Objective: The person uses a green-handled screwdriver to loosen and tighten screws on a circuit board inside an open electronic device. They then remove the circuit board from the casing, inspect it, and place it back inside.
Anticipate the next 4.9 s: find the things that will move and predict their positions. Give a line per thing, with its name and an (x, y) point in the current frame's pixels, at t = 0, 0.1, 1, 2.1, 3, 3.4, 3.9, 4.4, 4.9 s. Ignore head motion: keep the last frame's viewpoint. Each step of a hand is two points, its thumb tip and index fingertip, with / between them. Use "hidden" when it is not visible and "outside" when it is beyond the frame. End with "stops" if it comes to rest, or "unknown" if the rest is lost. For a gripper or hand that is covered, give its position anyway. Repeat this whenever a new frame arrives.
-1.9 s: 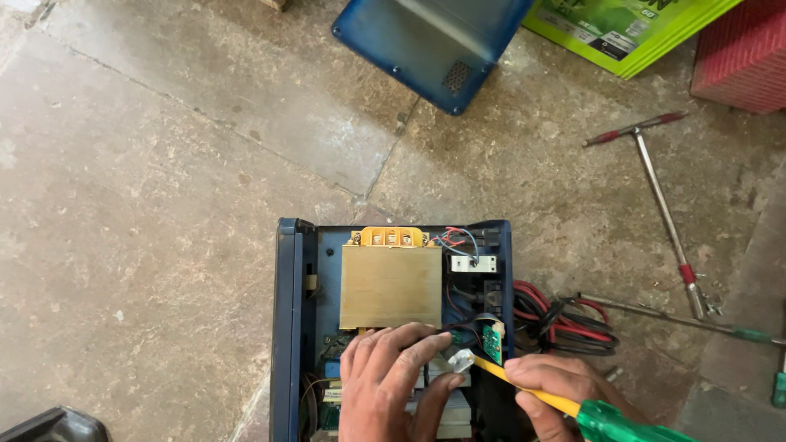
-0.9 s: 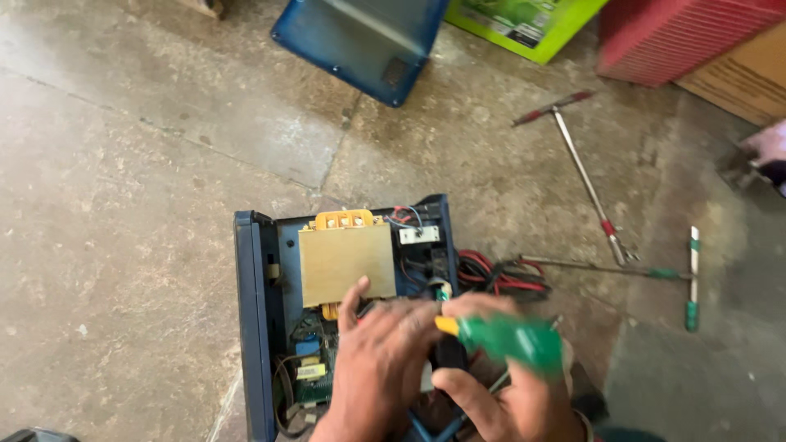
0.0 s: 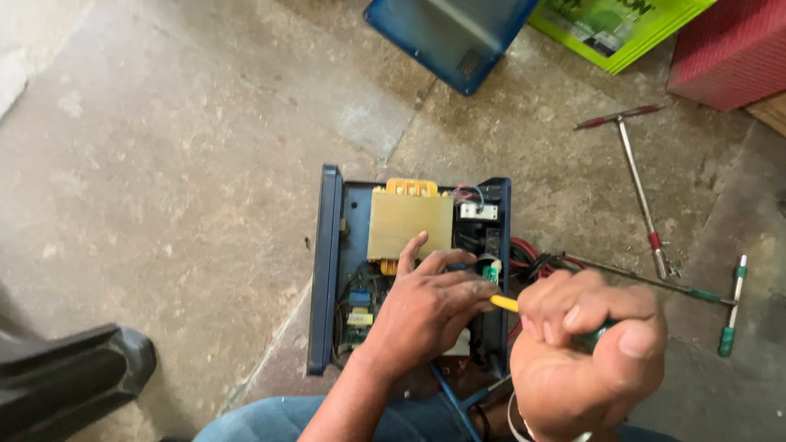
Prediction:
green-handled screwdriver with yellow shaft: (513, 306) (506, 298) hidden hidden (489, 339) (542, 304) (506, 290) (572, 344) (596, 323)
left hand: (484, 309)/(492, 290) (482, 307)/(490, 288) (650, 310)/(603, 332) (609, 299)/(570, 289) (504, 355)/(509, 319) (504, 322)/(508, 309) (487, 312)/(475, 295) (471, 326)/(474, 309) (461, 322)/(466, 308)
right hand: (636, 327)/(579, 325) (636, 307)/(578, 327) (581, 279)/(585, 265) (539, 234)/(543, 232) (576, 282)/(541, 269) (612, 267)/(550, 254) (587, 271)/(526, 268) (633, 307)/(533, 327) (684, 303)/(544, 305)

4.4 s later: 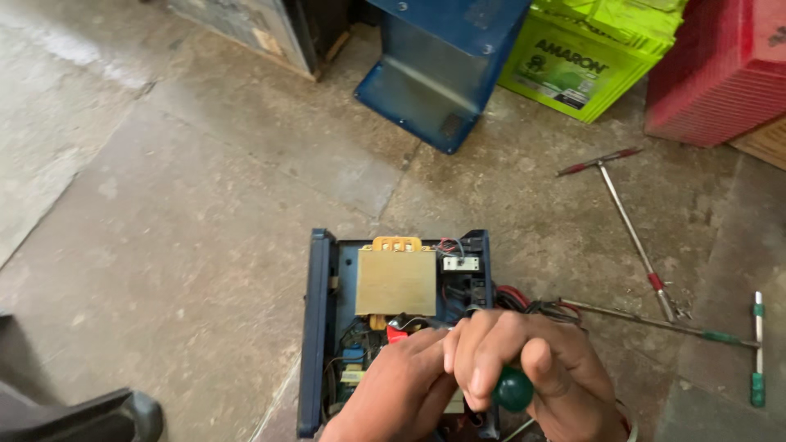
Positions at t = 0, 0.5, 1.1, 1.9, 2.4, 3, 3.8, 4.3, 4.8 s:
green-handled screwdriver with yellow shaft: (506, 386) (520, 365) (504, 357) (523, 379) (509, 367) (538, 365) (526, 371) (474, 380) (168, 246)
left hand: (456, 374)/(457, 358) (450, 371)/(453, 357) (454, 359)/(448, 340) (473, 363)/(463, 353) (466, 370)/(465, 343) (464, 365)/(470, 346) (468, 369)/(469, 347) (471, 376)/(470, 354) (279, 324)/(281, 289)
right hand: (545, 349)/(480, 372) (582, 342)/(485, 351) (566, 373)/(482, 346) (494, 390)/(504, 389) (517, 356)/(504, 360) (576, 360)/(515, 360) (600, 347)/(506, 360) (488, 271)/(492, 269) (467, 303)/(463, 291)

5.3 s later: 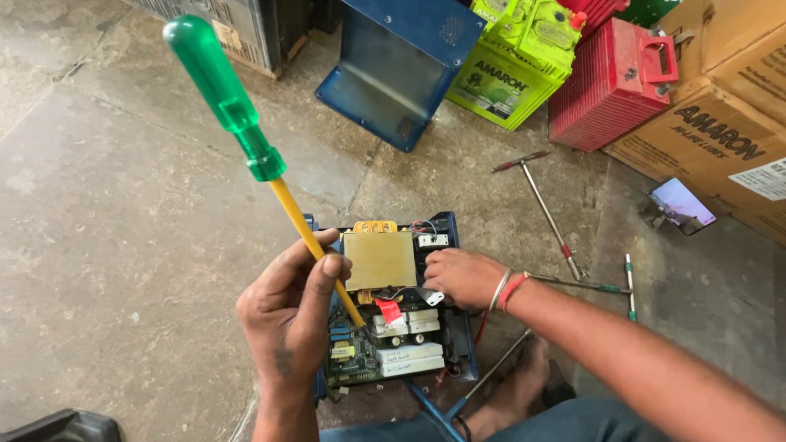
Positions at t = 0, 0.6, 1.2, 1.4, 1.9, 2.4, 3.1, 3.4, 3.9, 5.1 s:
green-handled screwdriver with yellow shaft: (275, 184) (302, 179) (305, 177) (305, 176) (308, 175) (312, 176) (298, 184) (293, 207) (291, 242) (319, 211)
left hand: (332, 260)/(326, 235) (344, 257)/(338, 232) (347, 253)/(339, 231) (346, 254)/(339, 230) (347, 252)/(339, 229) (352, 251)/(343, 229) (348, 255)/(338, 237) (348, 267)/(338, 250) (349, 296)/(342, 281) (329, 260)/(323, 245)
right hand: (440, 291)/(427, 287) (429, 307)/(416, 299) (418, 302)/(410, 299) (417, 300)/(410, 294) (417, 303)/(420, 298) (525, 257)/(523, 252) (475, 286)/(474, 280) (449, 300)/(442, 290) (434, 325)/(421, 317) (432, 333)/(416, 308)

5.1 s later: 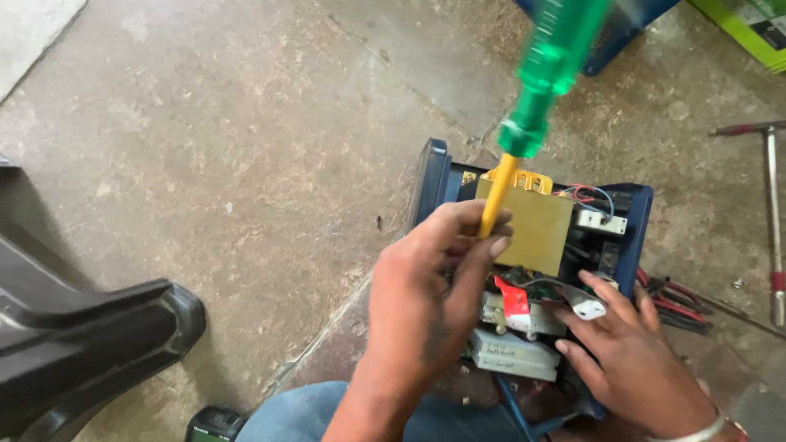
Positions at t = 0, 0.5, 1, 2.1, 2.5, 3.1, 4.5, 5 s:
green-handled screwdriver with yellow shaft: (511, 160) (558, 203) (511, 242) (475, 249) (468, 245) (478, 247) (455, 275) (439, 258)
left hand: (501, 239)/(497, 212) (497, 250)/(505, 220) (478, 263)/(484, 254) (464, 266)/(469, 257) (463, 265)/(474, 252) (464, 265)/(465, 256) (459, 290)/(475, 272) (472, 269)/(486, 267)
right hand: (565, 347)/(556, 309) (566, 368)/(556, 332) (563, 425)/(557, 383) (564, 430)/(552, 382) (561, 426)/(550, 383) (563, 429)/(549, 379) (561, 434)/(544, 388) (560, 433)/(542, 386)

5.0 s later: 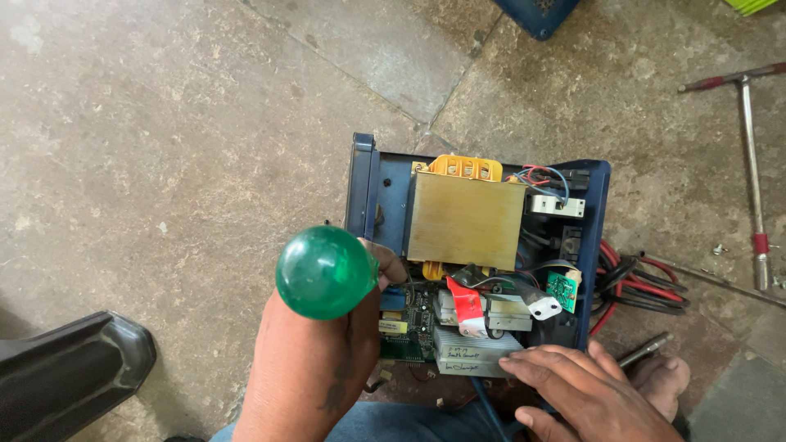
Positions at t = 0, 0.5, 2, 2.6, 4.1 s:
green-handled screwdriver with yellow shaft: (329, 275) (348, 311) (349, 320) (357, 272) (378, 257)
left hand: (372, 281)/(386, 276) (368, 305)/(385, 292) (361, 301)/(355, 284) (361, 278)/(350, 268) (366, 278)/(349, 254)
right hand: (528, 416)/(509, 367) (518, 406)/(505, 355) (232, 426)/(239, 337) (293, 337)/(310, 315) (316, 299)/(300, 278)

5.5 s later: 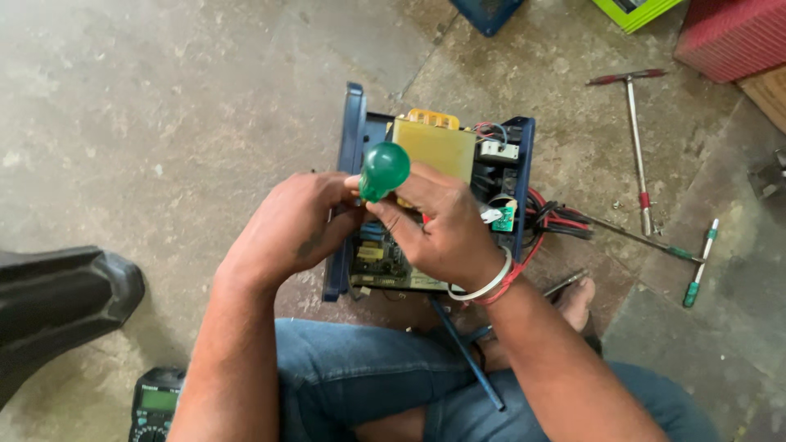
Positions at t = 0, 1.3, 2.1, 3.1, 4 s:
green-handled screwdriver with yellow shaft: (372, 193) (232, 160) (2, 188) (49, 185) (211, 80)
left hand: (362, 217)/(364, 204) (325, 191)/(310, 170) (278, 177)/(252, 151) (287, 186)/(269, 163) (219, 136)/(227, 134)
right hand: (371, 207)/(360, 187) (379, 188)/(382, 185) (379, 188)/(386, 187) (375, 186)/(380, 178) (457, 303)/(456, 279)

